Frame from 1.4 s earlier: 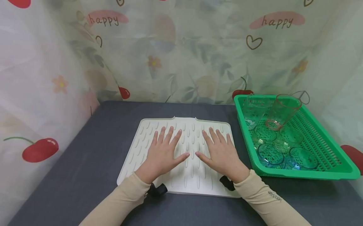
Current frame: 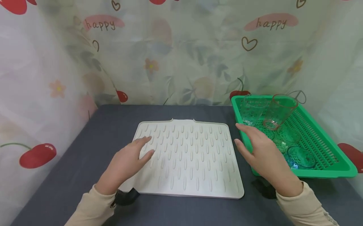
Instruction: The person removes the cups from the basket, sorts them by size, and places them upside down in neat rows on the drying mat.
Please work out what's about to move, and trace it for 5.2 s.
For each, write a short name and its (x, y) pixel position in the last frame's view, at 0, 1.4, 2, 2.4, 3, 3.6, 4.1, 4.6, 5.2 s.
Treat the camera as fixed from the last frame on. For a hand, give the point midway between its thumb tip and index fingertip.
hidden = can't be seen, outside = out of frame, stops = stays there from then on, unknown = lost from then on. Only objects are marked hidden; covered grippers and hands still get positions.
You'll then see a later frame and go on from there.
small blue transparent cup: (266, 157) (266, 157) (266, 157) (266, 157) (266, 157) (267, 156) (267, 156) (268, 154) (275, 136)
left hand: (154, 144) (143, 158) (146, 165) (147, 165) unknown
right hand: (234, 133) (259, 139) (257, 144) (257, 145) (259, 146) (261, 151) (260, 152) (262, 150) (269, 132)

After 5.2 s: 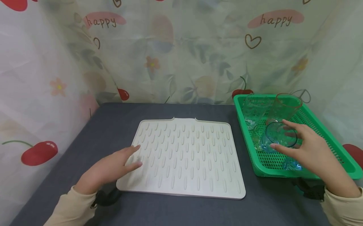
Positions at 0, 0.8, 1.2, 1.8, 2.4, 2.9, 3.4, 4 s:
small blue transparent cup: (278, 137) (230, 138) (211, 153) (201, 163) (198, 162) stops
left hand: (144, 154) (173, 142) (189, 150) (195, 159) (194, 160) (194, 159) (193, 158) (193, 156)
right hand: (272, 132) (229, 135) (209, 150) (200, 160) (199, 159) (200, 160) stops

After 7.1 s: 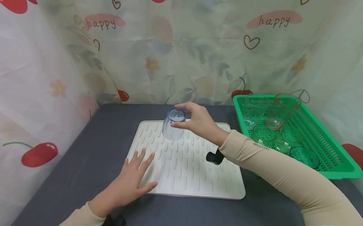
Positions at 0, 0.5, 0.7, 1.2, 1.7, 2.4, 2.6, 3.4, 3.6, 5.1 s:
small blue transparent cup: (174, 124) (166, 126) (163, 126) (161, 127) (159, 129) stops
left hand: (157, 166) (158, 173) stops
right hand: (173, 117) (165, 119) (162, 119) (159, 119) (157, 121) (156, 122) (156, 123) (156, 123) (156, 123) (157, 115)

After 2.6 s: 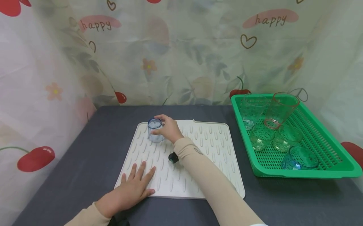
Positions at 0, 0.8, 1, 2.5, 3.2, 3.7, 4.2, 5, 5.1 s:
right hand: (154, 124) (154, 124) (153, 124) (154, 116) (219, 118) (275, 115) (300, 127) (292, 141) (292, 142)

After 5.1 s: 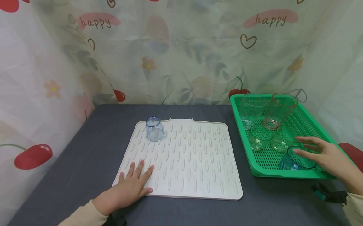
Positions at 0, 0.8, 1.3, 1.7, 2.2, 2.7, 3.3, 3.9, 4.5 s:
larger blue transparent cup: (298, 159) (298, 159) (297, 156) (296, 151) (286, 139) (255, 140) (215, 147) (197, 159) (195, 160)
right hand: (290, 142) (289, 155) (290, 151) (293, 144) (283, 132) (254, 135) (214, 144) (197, 155) (193, 157)

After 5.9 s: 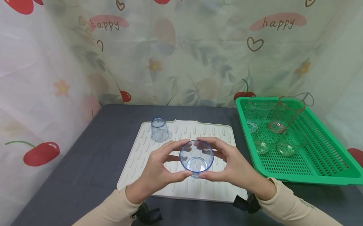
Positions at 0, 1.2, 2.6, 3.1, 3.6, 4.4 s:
larger blue transparent cup: (196, 158) (196, 157) (200, 150) (196, 143) (191, 128) (183, 122)
left hand: (190, 155) (190, 153) (187, 152) (177, 146) (167, 151) (163, 166)
right hand: (198, 155) (196, 162) (212, 143) (202, 134) (194, 121) (183, 116)

